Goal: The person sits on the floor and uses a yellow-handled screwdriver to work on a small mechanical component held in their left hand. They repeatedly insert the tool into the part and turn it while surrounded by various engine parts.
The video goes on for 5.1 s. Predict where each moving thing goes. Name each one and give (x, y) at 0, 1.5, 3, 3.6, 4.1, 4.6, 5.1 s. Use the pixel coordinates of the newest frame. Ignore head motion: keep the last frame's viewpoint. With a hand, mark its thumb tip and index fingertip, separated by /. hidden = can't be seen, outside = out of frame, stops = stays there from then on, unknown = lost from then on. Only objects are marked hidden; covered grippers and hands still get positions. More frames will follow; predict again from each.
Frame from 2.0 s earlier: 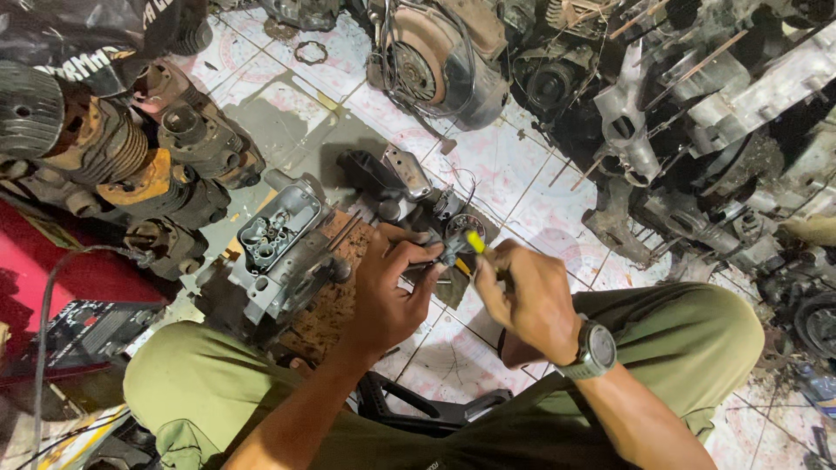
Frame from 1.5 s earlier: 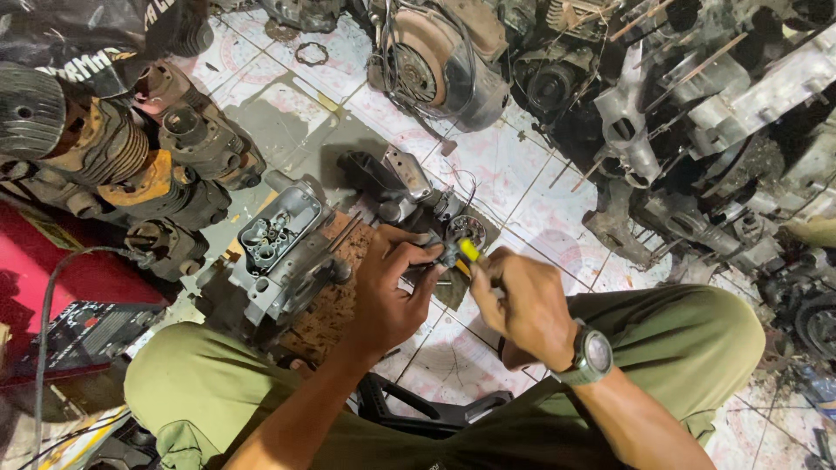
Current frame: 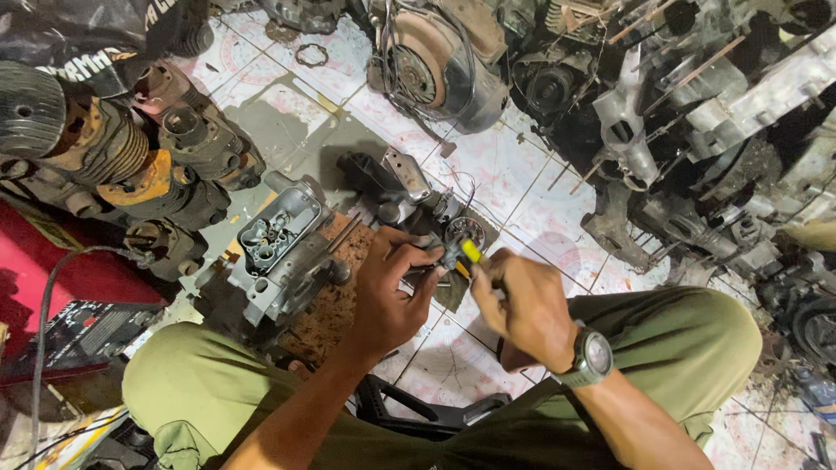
small gray metal engine component: (439, 257) (448, 247) (450, 263) (456, 263) stops
yellow-handled brush tool: (472, 252) (514, 249) (496, 262) (500, 264) (498, 264) (498, 267) (503, 247)
left hand: (440, 263)/(442, 254) (443, 263)/(447, 231) (450, 271)/(455, 247) (451, 271)/(458, 250) (457, 273)/(464, 251) (457, 278)/(463, 254) (440, 261)/(454, 247)
right hand: (480, 277)/(491, 283) (508, 254)/(511, 244) (507, 260)/(513, 256) (509, 263)/(514, 257) (509, 262)/(514, 256) (508, 265)/(512, 259) (517, 247)/(524, 241)

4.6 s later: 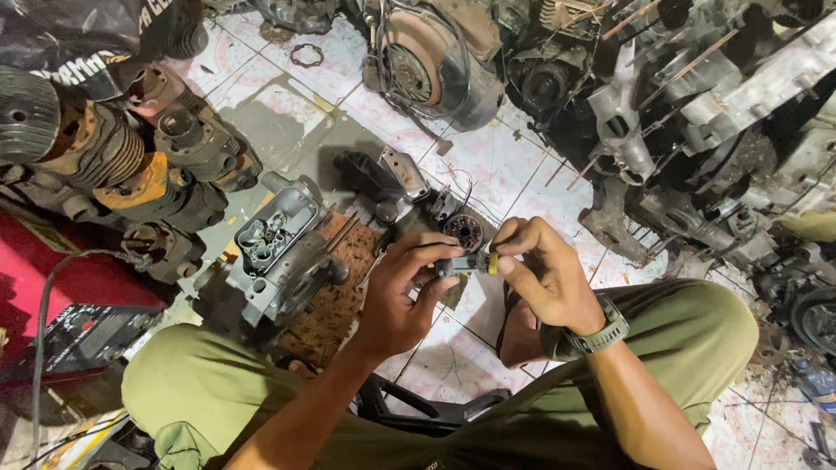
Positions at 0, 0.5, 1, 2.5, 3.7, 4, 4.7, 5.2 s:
small gray metal engine component: (453, 265) (452, 265) (452, 263) (446, 249) stops
yellow-handled brush tool: (494, 264) (499, 243) (489, 246) (478, 255) (482, 248) (480, 251) (476, 253) (474, 246)
left hand: (452, 274)/(459, 251) (437, 258)/(450, 244) (434, 256)/(450, 243) (442, 268)/(445, 228) (435, 260)/(438, 224) (437, 258)/(437, 224) (444, 262)/(441, 224) (434, 260)/(432, 225)
right hand: (504, 261)/(508, 255) (513, 243)/(519, 237) (500, 249)/(505, 241) (486, 264)/(494, 264) (490, 257)/(499, 252) (487, 259)/(497, 258) (482, 256)/(490, 253) (484, 250)/(489, 248)

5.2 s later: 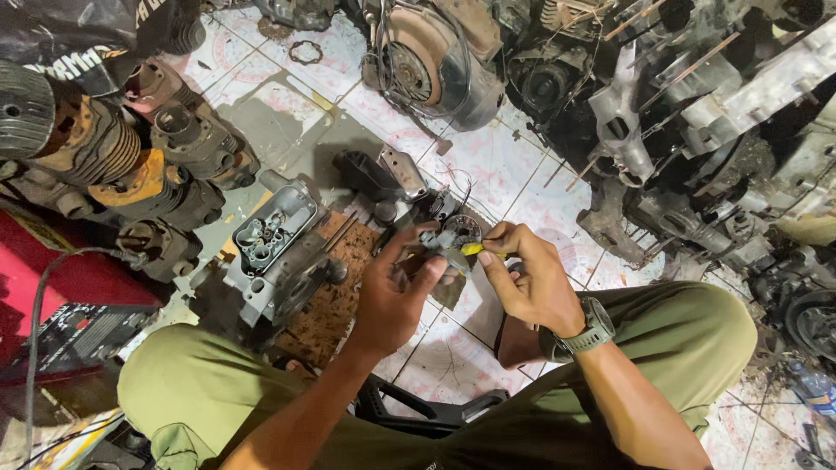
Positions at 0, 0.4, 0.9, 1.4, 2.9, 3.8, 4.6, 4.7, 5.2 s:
left hand: (435, 262)/(433, 226) (438, 263)/(437, 227) (436, 262)/(433, 233) (435, 262)/(439, 235) (425, 252)/(440, 231) (423, 253)/(436, 233) (422, 254)/(437, 234) (423, 255)/(438, 233) (420, 248)/(437, 228)

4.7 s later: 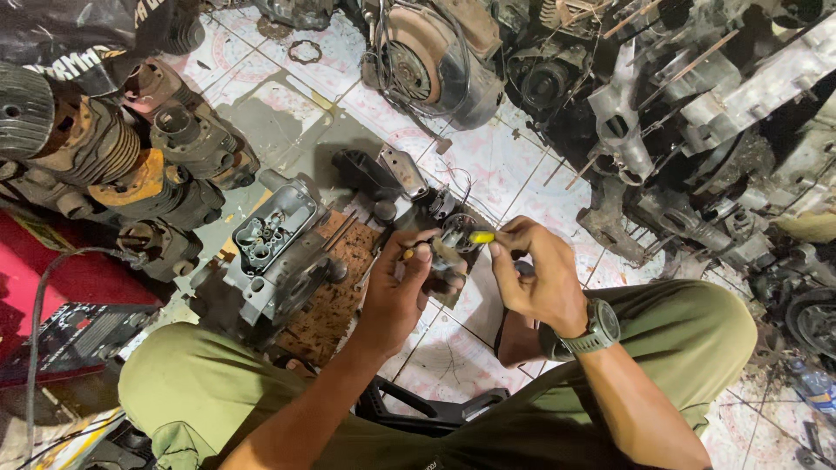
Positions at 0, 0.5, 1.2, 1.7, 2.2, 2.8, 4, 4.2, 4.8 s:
left hand: (422, 253)/(437, 231) (419, 246)/(436, 226) (442, 262)/(439, 220) (450, 259)/(448, 220) (444, 261)/(442, 220) (443, 261)/(441, 223) (452, 267)/(438, 228) stops
right hand: (496, 243)/(501, 247) (490, 247)/(496, 246) (485, 253)/(492, 250) (486, 254)/(492, 254) (490, 247)/(497, 247) (495, 249)/(502, 247) (476, 257)/(482, 248) (479, 252)/(484, 245) (483, 247)/(490, 245)

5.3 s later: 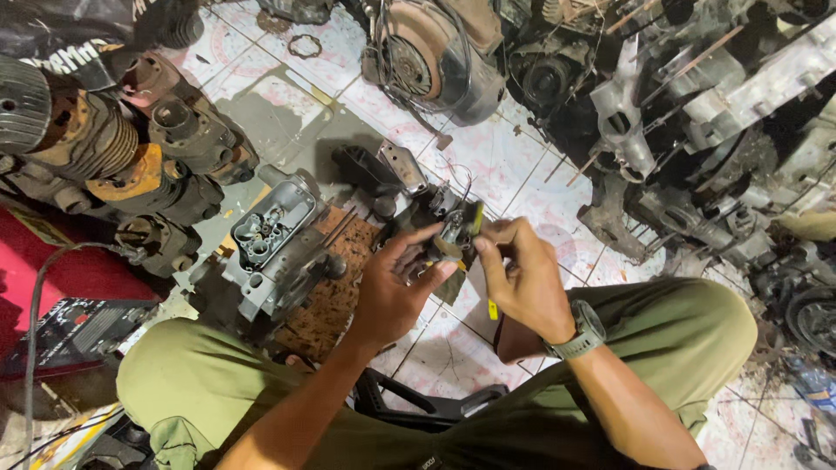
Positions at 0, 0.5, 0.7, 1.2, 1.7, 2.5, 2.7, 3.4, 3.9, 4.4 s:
yellow-handled brush tool: (478, 228) (501, 230) (490, 234) (490, 237) (484, 241) (499, 221) (496, 220) (476, 231) (472, 230) (465, 241)
left hand: (455, 270)/(442, 226) (457, 274)/(444, 229) (453, 272)/(439, 225) (455, 272)/(446, 226) (453, 274)/(444, 229) (444, 270)/(433, 213) (445, 271)/(438, 215) (447, 264)/(432, 227) (446, 263)/(429, 229) (445, 263)/(427, 233)
right hand: (482, 245)/(490, 243) (502, 234)/(505, 223) (498, 239)/(498, 235) (503, 248)/(497, 245) (498, 253)/(494, 246) (515, 233)/(511, 222) (512, 235)/(507, 226) (489, 242)/(494, 240) (483, 248)/(485, 245) (480, 261)/(479, 262)

